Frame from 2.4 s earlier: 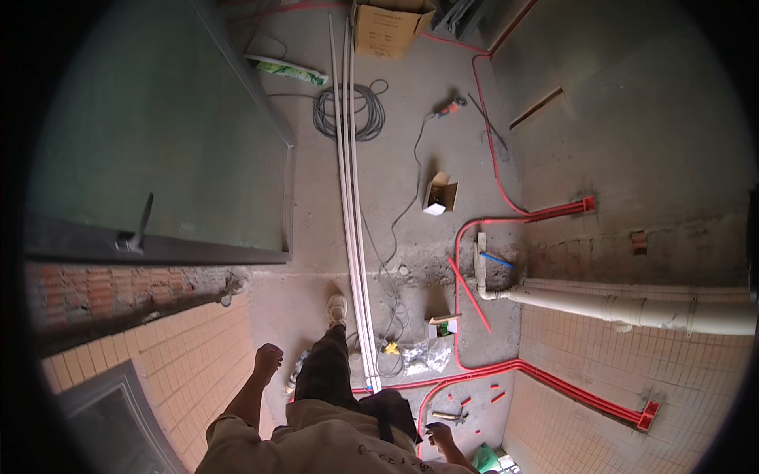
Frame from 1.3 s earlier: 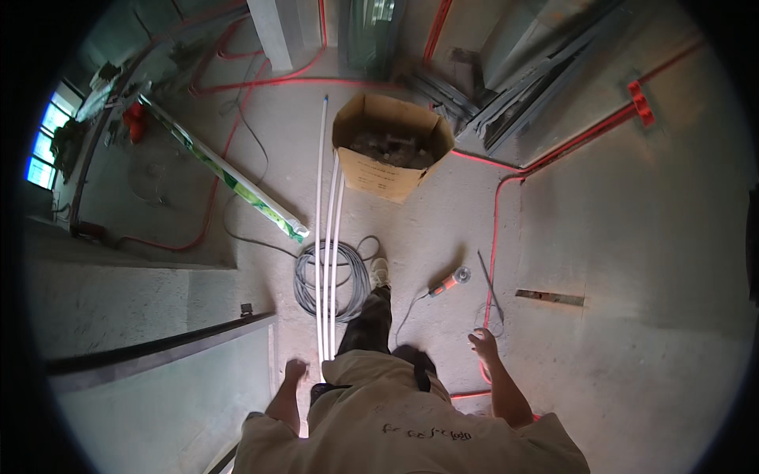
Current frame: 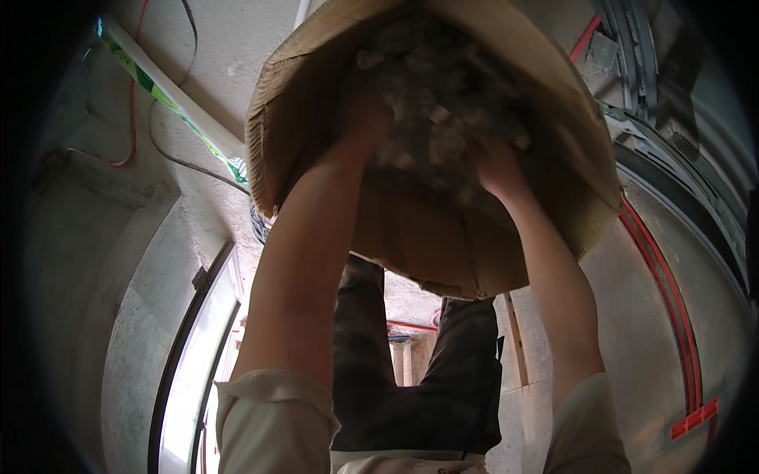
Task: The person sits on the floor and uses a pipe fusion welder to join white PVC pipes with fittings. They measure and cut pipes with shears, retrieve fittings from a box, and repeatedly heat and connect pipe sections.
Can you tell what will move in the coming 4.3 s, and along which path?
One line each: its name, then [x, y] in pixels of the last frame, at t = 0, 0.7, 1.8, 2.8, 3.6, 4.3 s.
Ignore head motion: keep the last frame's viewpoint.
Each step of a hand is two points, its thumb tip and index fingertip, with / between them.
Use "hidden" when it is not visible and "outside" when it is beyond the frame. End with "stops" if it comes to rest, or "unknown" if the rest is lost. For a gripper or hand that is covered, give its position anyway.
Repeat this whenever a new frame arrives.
printed plastic bag of pipe fittings: [433, 136] [444, 149] [446, 150] [451, 142] hidden hidden
left hand: [382, 115]/[370, 93] [406, 136]/[400, 136] [417, 151]/[414, 150] [425, 142]/[403, 101] [387, 95]/[377, 80] [369, 134]/[361, 124]
right hand: [470, 146]/[464, 132] [461, 89]/[462, 85] [434, 77]/[441, 75] [469, 91]/[476, 87] [412, 144]/[414, 139] [426, 153]/[420, 141]

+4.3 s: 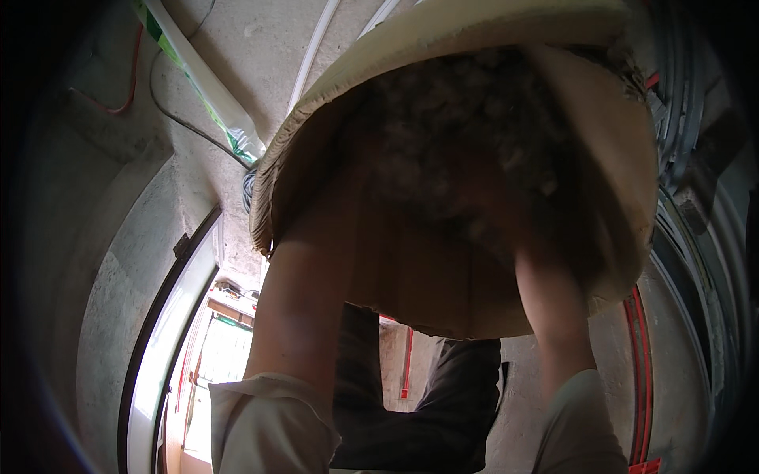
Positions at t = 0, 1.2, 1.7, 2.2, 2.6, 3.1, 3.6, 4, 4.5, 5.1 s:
printed plastic bag of pipe fittings: hidden [476, 180] [476, 180] [476, 180] [470, 166] [487, 145] [463, 140] [458, 135] hidden hidden
crumpled clear bag of fittings: hidden [421, 119] [443, 116] [478, 95] [453, 87] [470, 201] [472, 218] [472, 218] hidden hidden
small white pipe fitting: hidden hidden [501, 118] [533, 138] hidden hidden hidden hidden hidden hidden
left hand: [387, 132]/[380, 119] [408, 93]/[403, 84] [413, 89]/[411, 87] [435, 56]/[435, 51] [419, 53]/[417, 49] [443, 178]/[438, 174] [407, 147]/[403, 127] [406, 149]/[375, 126] [433, 177]/[416, 156] [462, 166]/[442, 152]
right hand: [445, 170]/[440, 154] [478, 122]/[485, 103] [501, 114]/[500, 106] [538, 123]/[529, 117] [485, 179]/[501, 154] [522, 189]/[524, 180] [460, 169]/[474, 171] [477, 175]/[485, 174] [443, 150]/[445, 135] [419, 109]/[418, 88]

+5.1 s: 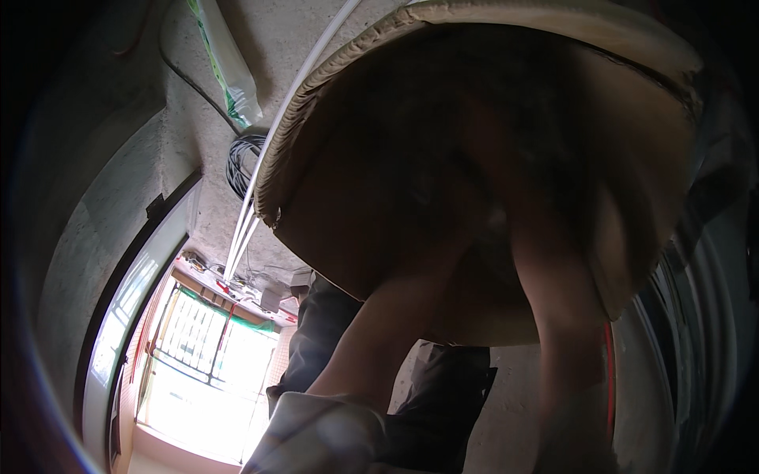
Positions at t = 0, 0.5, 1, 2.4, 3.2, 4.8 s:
clear plastic bag of white fittings: hidden hidden hidden [499, 219] [474, 298] [469, 291]
small white pipe fitting: hidden hidden hidden [555, 310] [522, 351] [571, 386]
left hand: [467, 170]/[449, 152] [478, 159]/[465, 144] [438, 133]/[436, 123] [520, 247]/[479, 208] [477, 331]/[490, 327] [438, 314]/[450, 313]
right hand: [443, 104]/[445, 84] [462, 106]/[466, 89] [496, 128]/[500, 115] [533, 293]/[533, 286] [498, 339]/[506, 339] [551, 356]/[566, 343]

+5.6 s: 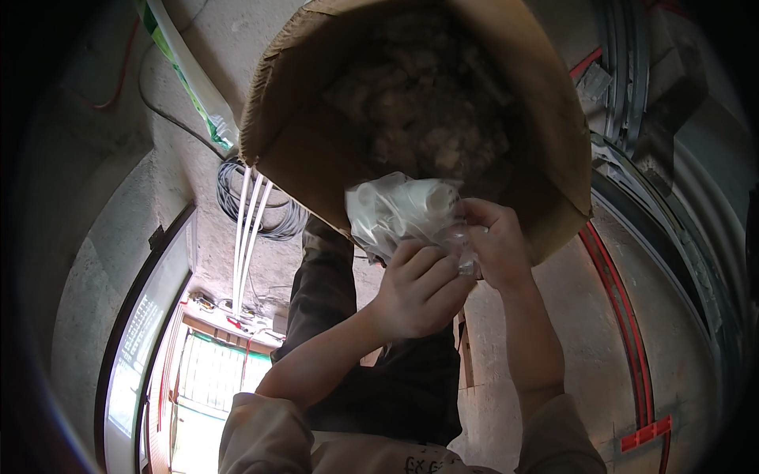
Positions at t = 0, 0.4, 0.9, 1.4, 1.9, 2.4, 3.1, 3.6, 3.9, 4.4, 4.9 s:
clear plastic bag of white fittings: [406, 216] [439, 224] [433, 211] [369, 78] hidden hidden hidden hidden hidden hidden hidden
white pipe coupling: hidden [436, 207] [434, 172] [490, 159] [460, 72] [296, 184] [196, 294] [176, 349] [182, 344] [169, 331] [187, 344]
left hand: [459, 276]/[473, 263] [427, 258]/[442, 181] [431, 208]/[430, 199] [366, 123]/[359, 98] [313, 283]/[307, 273] [387, 369]/[389, 368] [287, 379]/[291, 376] [271, 363]/[273, 362] [236, 334]/[239, 331] [239, 368]/[239, 365] [214, 364]/[213, 364]
right hand: [461, 230]/[444, 202] [477, 214]/[476, 205] [454, 211]/[455, 191] [515, 155]/[501, 159] [467, 66]/[449, 67] [562, 223]/[562, 225] [189, 292]/[199, 286] [180, 352]/[180, 347] [185, 347]/[182, 342] [169, 332]/[168, 329] [185, 345]/[185, 343]

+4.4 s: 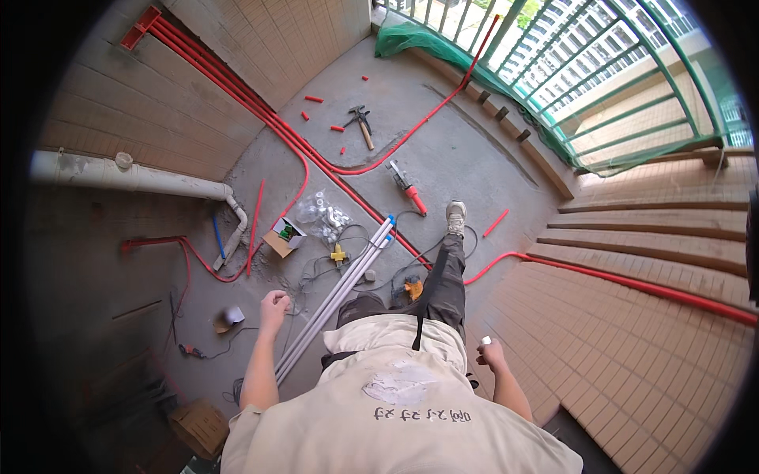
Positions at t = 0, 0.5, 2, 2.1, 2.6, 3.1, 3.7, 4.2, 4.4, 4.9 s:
white pipe coupling: [486, 341] [537, 237] [451, 163] [440, 164] [411, 167] [404, 170] [410, 157] [404, 155] stops
left hand: [287, 299]/[287, 298] [372, 297]/[371, 304] [407, 233]/[408, 236] [401, 226]/[402, 228] [419, 205]/[419, 216] [417, 192]/[410, 202] [393, 214]/[392, 214] [372, 238]/[367, 234] [365, 265]/[360, 263] [375, 256]/[371, 254]
right hand: [480, 346]/[484, 343] [537, 248]/[537, 244] [454, 166]/[452, 162] [443, 166]/[441, 162] [417, 167]/[412, 164] [410, 169]/[405, 168] [415, 158]/[409, 155] [409, 158]/[402, 153] stops

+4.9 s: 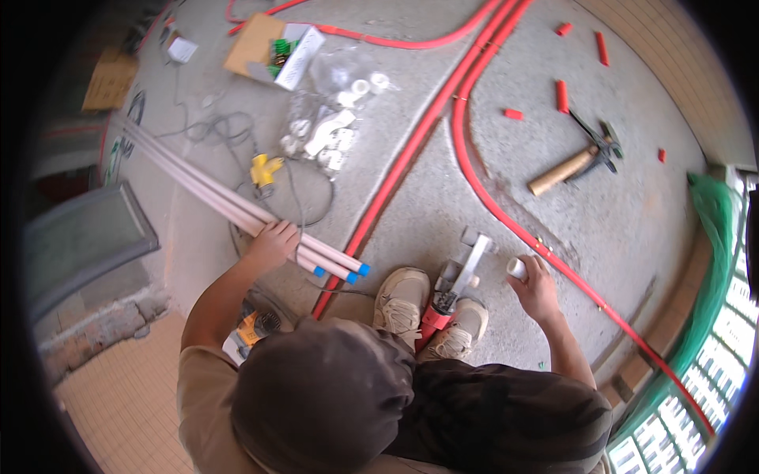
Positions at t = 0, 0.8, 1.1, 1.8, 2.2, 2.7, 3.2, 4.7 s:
white pipe coupling: [517, 269] [495, 284] stops
long white PVC pipe: [208, 192] [170, 177] [242, 108] [399, 144] [368, 164] [345, 124] [357, 107] [409, 113]
blue pipe end cap: [351, 277] [251, 241] [432, 138] hidden hidden [535, 379] stops
black pipe shears: [596, 149] [596, 149] [596, 149] [596, 149] [596, 149] [596, 149] [600, 155] [577, 281]
left hand: [291, 246]/[294, 236] [211, 211]/[217, 205] [338, 125]/[337, 114] [390, 160]/[380, 143] [399, 192]/[383, 176] [380, 142]/[365, 129] [416, 146]/[404, 126] [267, 295]/[257, 290]
right hand: [511, 280]/[518, 262] [493, 297]/[498, 267] [538, 267]/[559, 242] [647, 280]/[636, 284] [623, 264]/[607, 272] [548, 295]/[561, 289] [580, 160]/[577, 163] [584, 309]/[590, 296]

